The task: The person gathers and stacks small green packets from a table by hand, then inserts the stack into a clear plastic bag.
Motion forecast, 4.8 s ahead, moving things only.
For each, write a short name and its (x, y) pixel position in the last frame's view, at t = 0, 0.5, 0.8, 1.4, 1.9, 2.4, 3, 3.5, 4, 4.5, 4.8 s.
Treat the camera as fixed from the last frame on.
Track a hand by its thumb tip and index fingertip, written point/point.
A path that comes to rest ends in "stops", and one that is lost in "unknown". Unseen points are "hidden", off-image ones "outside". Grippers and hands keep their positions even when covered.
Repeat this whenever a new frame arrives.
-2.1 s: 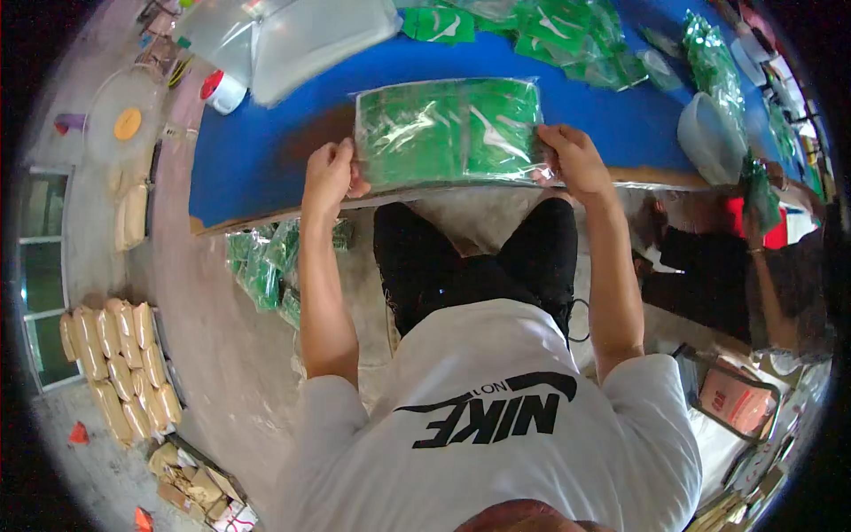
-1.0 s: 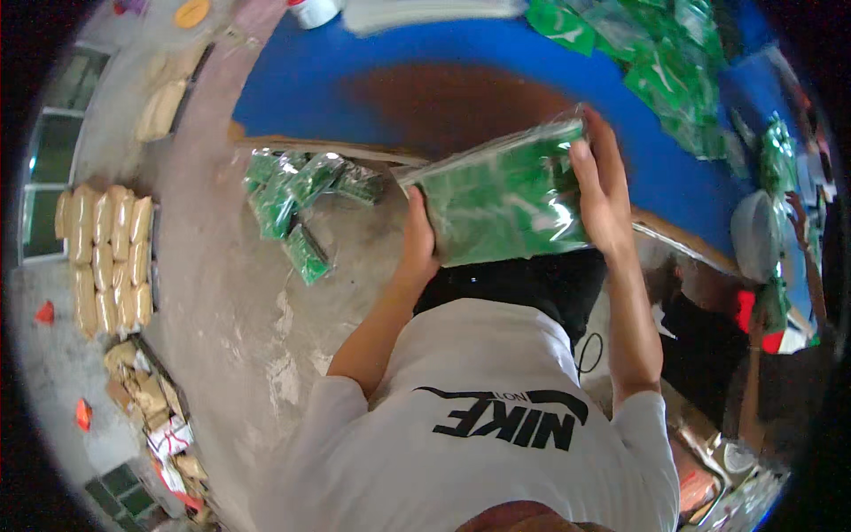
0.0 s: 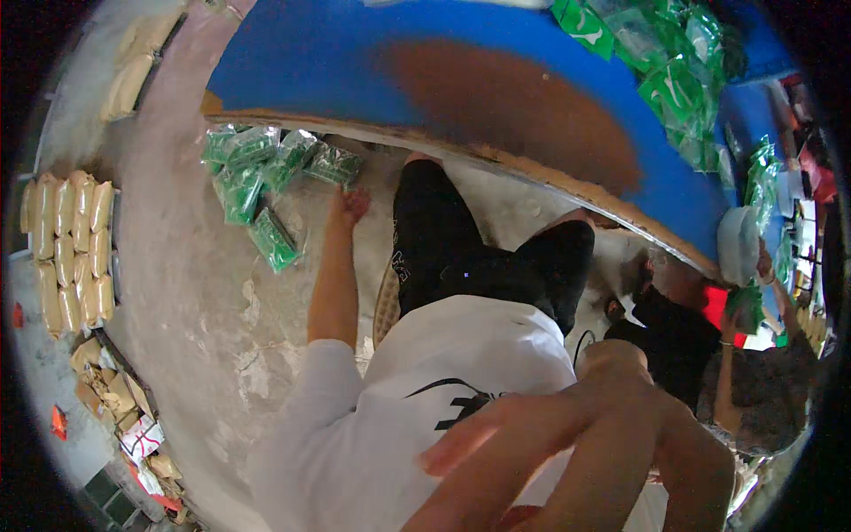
stack of green and clear packets: hidden hidden hidden hidden (557, 145) (454, 141) (476, 190) (443, 182) (448, 154) (424, 150) (435, 150)
pile of loose green packets: (662, 60) (662, 60) (662, 60) (640, 84) stops
left hand: (335, 181)/(349, 188) (361, 200)/(374, 205) (375, 209)/(373, 211) (494, 224)/(497, 218) (488, 196)/(488, 185) (450, 159)/(450, 151) (468, 218)/(475, 197) (449, 208)/(434, 176) (455, 190)/(442, 166) (434, 185)/(422, 160) (442, 184)/(433, 156)
right hand: (663, 495)/outside (611, 177)/(603, 190) (653, 43)/(680, 44) (620, 87)/(649, 61) (571, 184)/(572, 165) (521, 152)/(521, 114) (568, 186)/(570, 166) (506, 155)/(513, 115) (544, 79)/(554, 56) (525, 92)/(536, 65) (543, 90)/(556, 63)

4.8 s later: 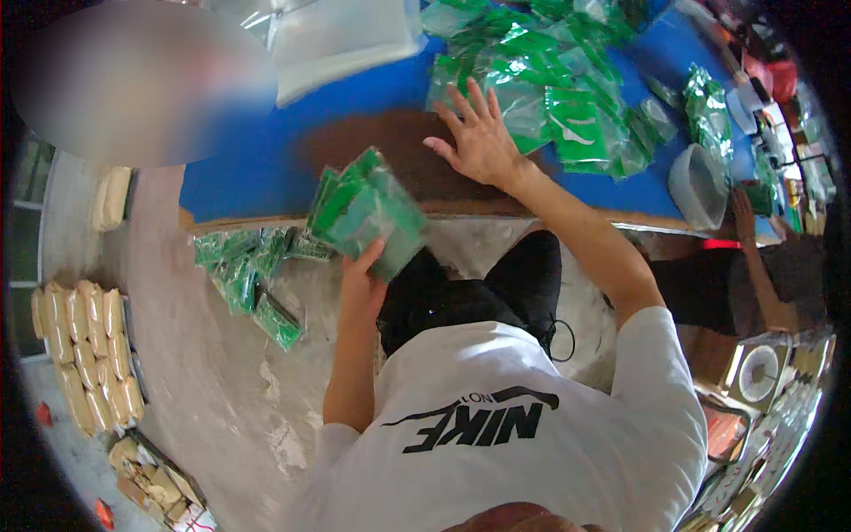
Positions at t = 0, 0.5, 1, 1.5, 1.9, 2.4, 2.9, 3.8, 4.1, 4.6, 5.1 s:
stack of green and clear packets: (368, 215) (396, 225) (386, 246) (390, 232) (410, 236) (408, 226) (402, 223) (386, 220) (397, 216) (397, 226) (403, 223)
left hand: (380, 243)/(370, 220) (404, 254)/(397, 227) (394, 274)/(385, 246) (398, 258)/(394, 235) (413, 269)/(411, 242) (408, 265)/(407, 236) (402, 259)/(396, 232) (376, 250)/(389, 229) (397, 248)/(399, 242) (377, 263)/(387, 238) (404, 262)/(401, 234)
right hand: (436, 132)/(440, 103) (489, 170)/(499, 140) (475, 227)/(476, 192) (468, 166)/(481, 131) (507, 202)/(529, 162) (537, 167)/(559, 152) (488, 230)/(491, 191) (487, 196)/(523, 133) (521, 204)/(521, 174) (499, 222)/(508, 183) (481, 117)/(481, 99)

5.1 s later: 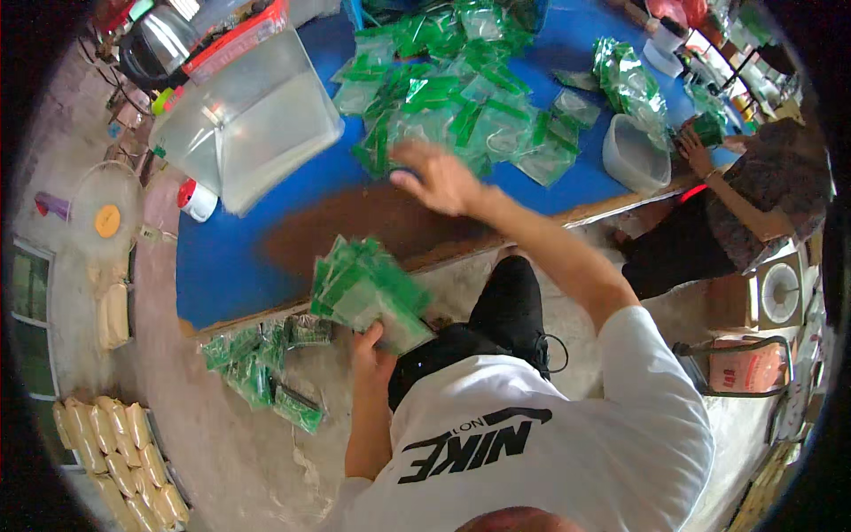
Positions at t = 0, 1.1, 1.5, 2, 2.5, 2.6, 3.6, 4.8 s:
stack of green and clear packets: (368, 291) (361, 297) (368, 285) (374, 294) (355, 298) (355, 299) (334, 299) (332, 308)
left hand: (377, 325)/(371, 301) (365, 337)/(358, 312) (373, 319)/(365, 300) (379, 312)/(372, 295) (363, 327)/(359, 308) (359, 326)/(360, 309) (333, 340)/(333, 316) (337, 352)/(339, 328)
right hand: (396, 178)/(396, 161) (416, 196)/(415, 166) (406, 159)/(399, 135) (396, 228)/(400, 224) (396, 217)/(385, 190) (401, 257)/(384, 238) (434, 213)/(433, 215) (362, 246)/(357, 210)

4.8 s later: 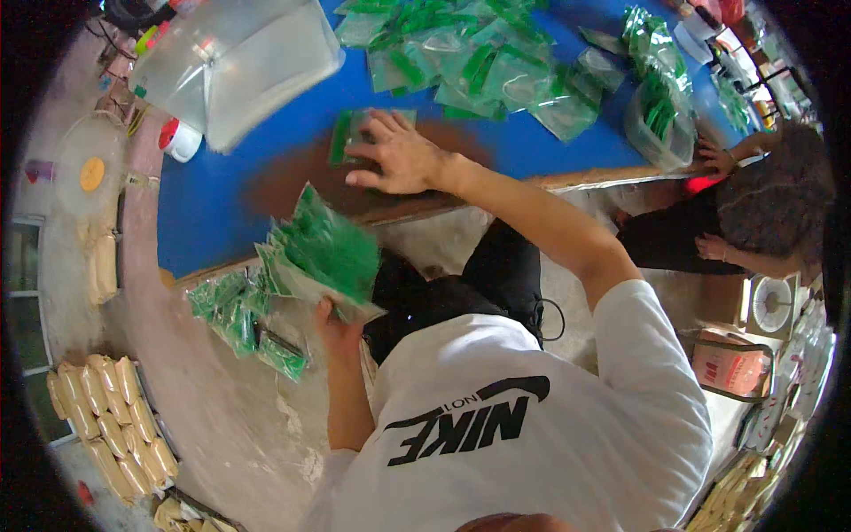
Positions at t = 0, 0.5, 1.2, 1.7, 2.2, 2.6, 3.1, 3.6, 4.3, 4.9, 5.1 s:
stack of green and clear packets: (320, 255) (325, 262) (335, 258) (332, 251) (328, 242) (367, 132) (367, 128) (398, 141) (376, 162) (408, 170) (408, 171)
left hand: (323, 304)/(327, 277) (328, 304)/(333, 275) (332, 305)/(347, 255) unknown
right hand: (356, 190)/(353, 151) (381, 179)/(379, 154) (381, 145)/(383, 114) (374, 111)/(373, 83) (345, 232)/(367, 165) (385, 182)/(402, 89) (378, 170)/(402, 111) (417, 162)/(444, 95) (386, 179)/(397, 137) (390, 184)/(391, 120) (392, 160)/(407, 127)

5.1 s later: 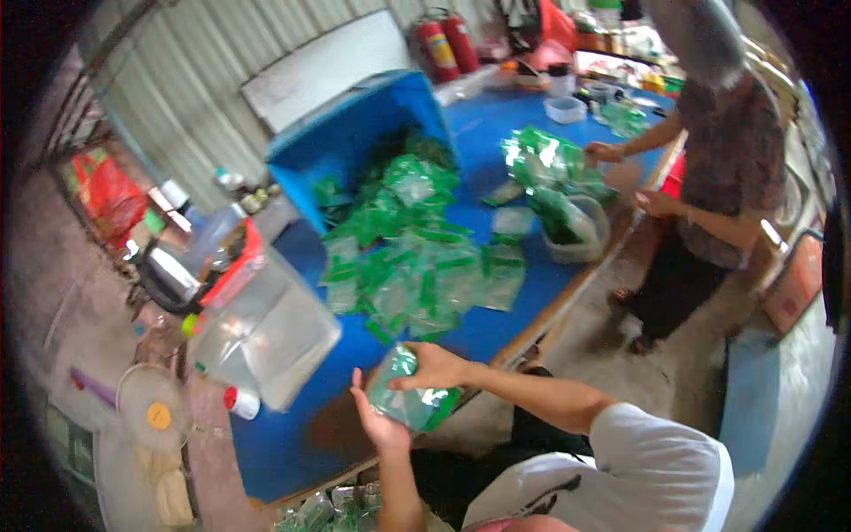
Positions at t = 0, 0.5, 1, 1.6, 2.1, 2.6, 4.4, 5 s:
stack of green and clear packets: (411, 390) (410, 391) (452, 361) (447, 352) (439, 344) (425, 388) (423, 380) (409, 395)
clear plastic bag: hidden hidden (289, 349) (290, 353) (341, 395) (357, 389) (438, 381) (424, 397)
left hand: (348, 389)/(358, 368) (372, 380)/(365, 370) (287, 360)/(283, 366) (279, 359)/(275, 373) (347, 395)/(339, 395) (364, 384)/(363, 388) (324, 372)/(295, 365) (355, 407)/(377, 387)
right hand: (393, 388)/(398, 358) (400, 403)/(392, 376) (462, 331)/(449, 339) (462, 322)/(450, 331) (452, 318)/(442, 325) (413, 373)/(413, 368) (410, 368)/(404, 365) (384, 352)/(392, 370)

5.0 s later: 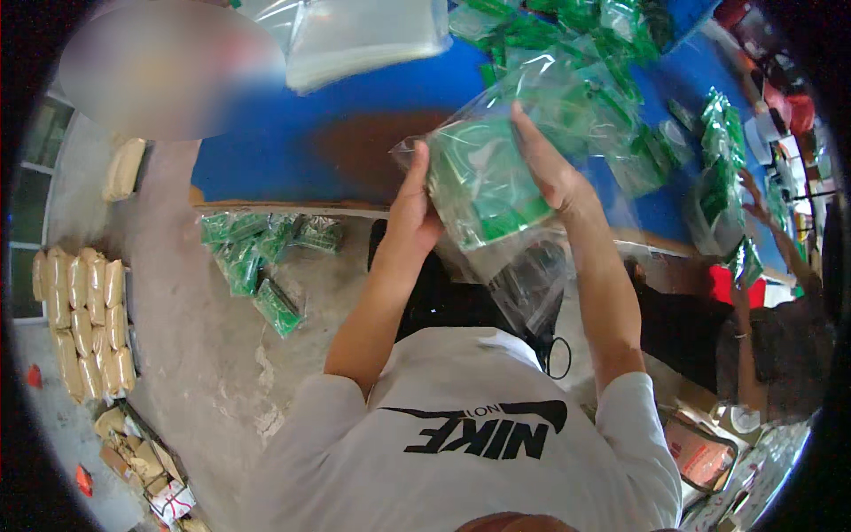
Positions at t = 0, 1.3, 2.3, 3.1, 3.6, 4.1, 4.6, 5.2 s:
stack of green and clear packets: (485, 180) (453, 149) (460, 148) (453, 147) (375, 126) (365, 112) stops
clear plastic bag: (503, 197) (465, 188) (465, 183) (471, 184) (399, 159) (377, 144) stops
stack of green packets: (715, 197) (715, 197) (715, 197) (726, 175) (742, 171) (519, 146) (525, 142) (515, 123)
left hand: (417, 142)/(456, 140) (399, 147)/(403, 142) (440, 153)/(457, 125) (426, 94)/(420, 59) (405, 144)/(410, 106) (505, 186)/(494, 96) (505, 194)/(494, 101) (501, 169)/(498, 122)
right hand: (504, 115)/(478, 137) (505, 151)/(487, 156) (510, 187)/(495, 172) (707, 183)/(742, 201) (748, 184)/(749, 182) (528, 172)/(534, 125) (514, 200)/(544, 131) (505, 191)/(574, 133)

